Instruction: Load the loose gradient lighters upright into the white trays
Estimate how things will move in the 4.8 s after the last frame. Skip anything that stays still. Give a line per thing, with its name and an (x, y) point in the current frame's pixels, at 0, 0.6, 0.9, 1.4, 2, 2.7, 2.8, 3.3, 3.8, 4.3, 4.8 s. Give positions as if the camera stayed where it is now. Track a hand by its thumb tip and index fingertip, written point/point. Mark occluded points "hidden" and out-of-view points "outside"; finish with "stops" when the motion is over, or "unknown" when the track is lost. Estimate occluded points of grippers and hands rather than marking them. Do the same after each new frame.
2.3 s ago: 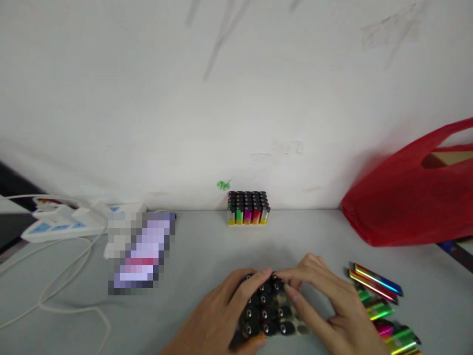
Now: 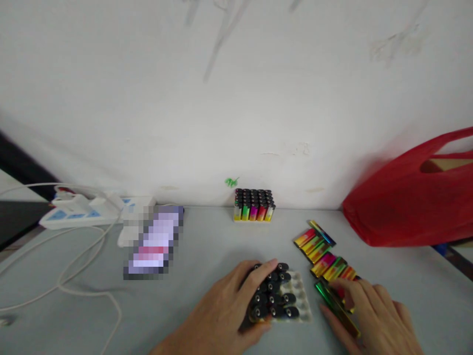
green-gold gradient lighter: (337, 309) (317, 244) (319, 257) (315, 265) (315, 268) (296, 277) (293, 282) (282, 294) hidden hidden hidden
left hand: (257, 324)/(277, 264) (255, 323)/(276, 265) (253, 323)/(275, 266) (251, 319)/(273, 265) (252, 323)/(274, 265) (253, 321)/(274, 266) (253, 322)/(275, 267) (253, 319)/(276, 264) (253, 313)/(281, 291) (252, 314)/(281, 285) (252, 315)/(283, 291)
right hand: (326, 303)/(330, 291) (308, 237)/(305, 254) (317, 236)/(322, 275) (314, 245)/(325, 285) (313, 248)/(322, 288) (296, 265)/(285, 269) (294, 272)/(283, 272) (302, 264)/(291, 263) (303, 268)/(300, 279) (294, 279)/(293, 295) (306, 251)/(304, 235)

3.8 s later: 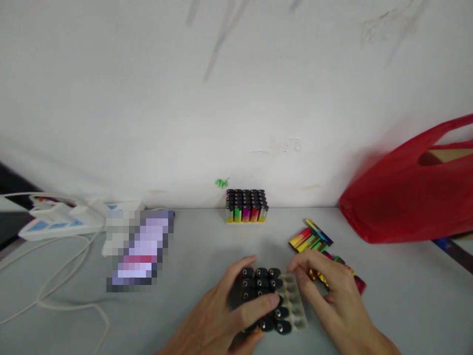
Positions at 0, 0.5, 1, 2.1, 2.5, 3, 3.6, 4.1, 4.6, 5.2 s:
red-gold gradient lighter: (300, 238) (300, 238) (299, 239) (282, 252) (311, 259) (323, 264) (320, 264) (318, 262) (317, 260) (289, 272)
right hand: (298, 272)/(294, 284) (289, 284)/(288, 300) (303, 252)/(300, 235) (288, 259)/(277, 250) (304, 247)/(301, 257) (316, 243)/(329, 285) (310, 248)/(326, 285) (310, 244)/(326, 284) (311, 242)/(317, 278) (284, 263)/(274, 257)

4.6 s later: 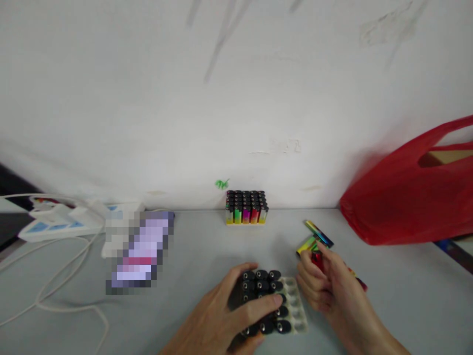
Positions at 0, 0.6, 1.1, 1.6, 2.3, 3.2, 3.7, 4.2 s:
red-gold gradient lighter: (317, 261) (289, 274) (288, 271) (285, 276) stops
blue-gold gradient lighter: (319, 234) (319, 234) (319, 234) (319, 234) (318, 235) (311, 236) (316, 240) (324, 244)
left hand: (249, 324)/(277, 300) (248, 325)/(276, 300) (248, 324)/(278, 301) (250, 327)/(279, 302) (249, 325)/(277, 300) (251, 327)/(278, 300) (251, 326)/(276, 300) (250, 335)/(243, 251)
right hand: (311, 244)/(317, 280) (284, 265)/(274, 259) (283, 270)/(275, 261) (289, 271)/(269, 271) (320, 240)/(313, 227) (320, 243)/(310, 231) (320, 244)/(307, 238) (326, 244)/(321, 238)

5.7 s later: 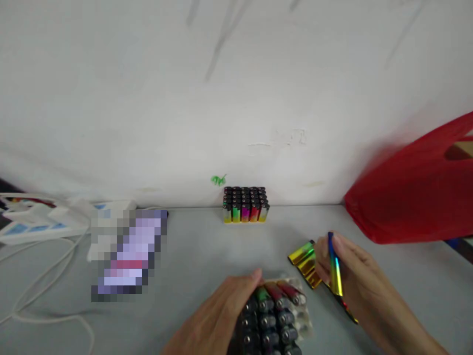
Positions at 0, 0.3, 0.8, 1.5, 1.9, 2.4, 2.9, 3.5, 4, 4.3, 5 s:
white lighter tray: (273, 318) (268, 308) stops
red-gold gradient lighter: (292, 293) (285, 276) stops
blue-gold gradient lighter: (335, 264) (333, 263) (334, 267) (324, 272) (317, 265) (289, 287) (292, 289) (290, 289) (285, 285) stops
green-gold gradient lighter: (301, 252) (301, 252) (301, 252) (301, 252) (301, 252) (301, 252) (301, 252) (301, 252) (301, 254) (296, 251) (288, 251)
green-gold gradient lighter: (307, 264) (307, 264) (307, 264) (307, 264) (307, 264) (307, 264) (307, 264) (307, 264) (307, 264) (309, 272) (312, 277)
magenta-gold gradient lighter: (314, 278) (314, 278) (314, 278) (314, 278) (314, 278) (314, 278) (314, 278) (314, 278) (314, 278) (324, 272) hidden
left hand: (251, 347)/(253, 273) (249, 347)/(244, 254) (249, 341)/(245, 252) (247, 340)/(245, 252) (245, 340)/(245, 253) stops
right hand: (330, 235)/(330, 266) (329, 235)/(319, 267) (323, 247)/(340, 290) (318, 250)/(332, 295) (315, 244)/(313, 284) (287, 290)/(281, 286) (291, 292)/(289, 288) (295, 301)/(287, 286) (303, 249)/(317, 243) (293, 256)/(311, 249) (293, 258)/(292, 248)

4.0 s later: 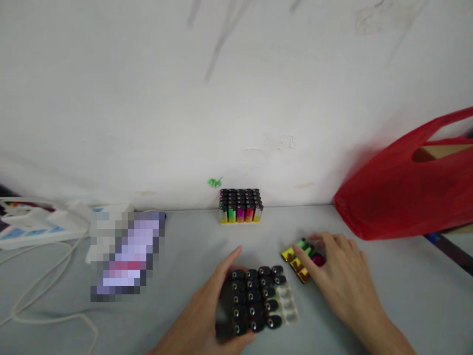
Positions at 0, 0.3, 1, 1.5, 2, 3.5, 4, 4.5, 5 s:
green-gold gradient lighter: (293, 250) (289, 248) (282, 248) (280, 248) (315, 227) (312, 264) (309, 264) (291, 296) (284, 292)
green-gold gradient lighter: (300, 261) (298, 264) (302, 269) (295, 267) (286, 266) stops
right hand: (297, 247)/(309, 241) (287, 254)/(305, 247) (288, 255)/(287, 247) (285, 250)/(284, 254) (319, 232)/(304, 234) (306, 244)/(317, 289) (302, 243)/(301, 280) (293, 304)/(284, 291) (288, 289)/(280, 273)

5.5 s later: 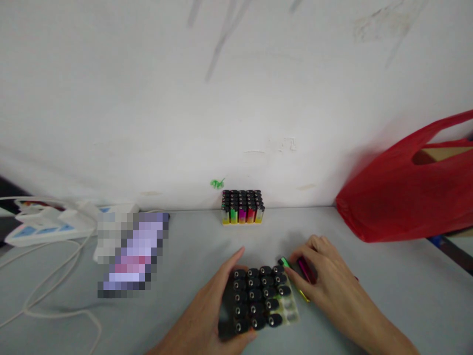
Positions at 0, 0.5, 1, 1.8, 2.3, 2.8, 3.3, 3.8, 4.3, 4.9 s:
blue-gold gradient lighter: (268, 281) (267, 281) (265, 276) (265, 274) stops
green-gold gradient lighter: (270, 292) (269, 291) (268, 286) stops
blue-gold gradient lighter: (281, 280) (280, 280) (279, 274) (278, 272) stops
green-gold gradient lighter: (284, 292) (283, 291) (281, 285) stops
green-gold gradient lighter: (294, 278) (295, 270) (315, 265) (315, 268) (314, 267) (307, 288) (297, 317) (289, 307) stops
magenta-gold gradient lighter: (306, 271) (306, 271) (306, 271) (306, 271) (306, 271) (306, 271) (306, 271) (306, 271) (311, 276) (315, 258)
left hand: (243, 332)/(241, 253) (243, 332)/(239, 252) (244, 319)/(240, 248) stops
right hand: (284, 266)/(291, 270) (292, 269)/(294, 272) (304, 240)/(293, 237) (304, 248)/(321, 288) (303, 247)/(319, 287) unknown

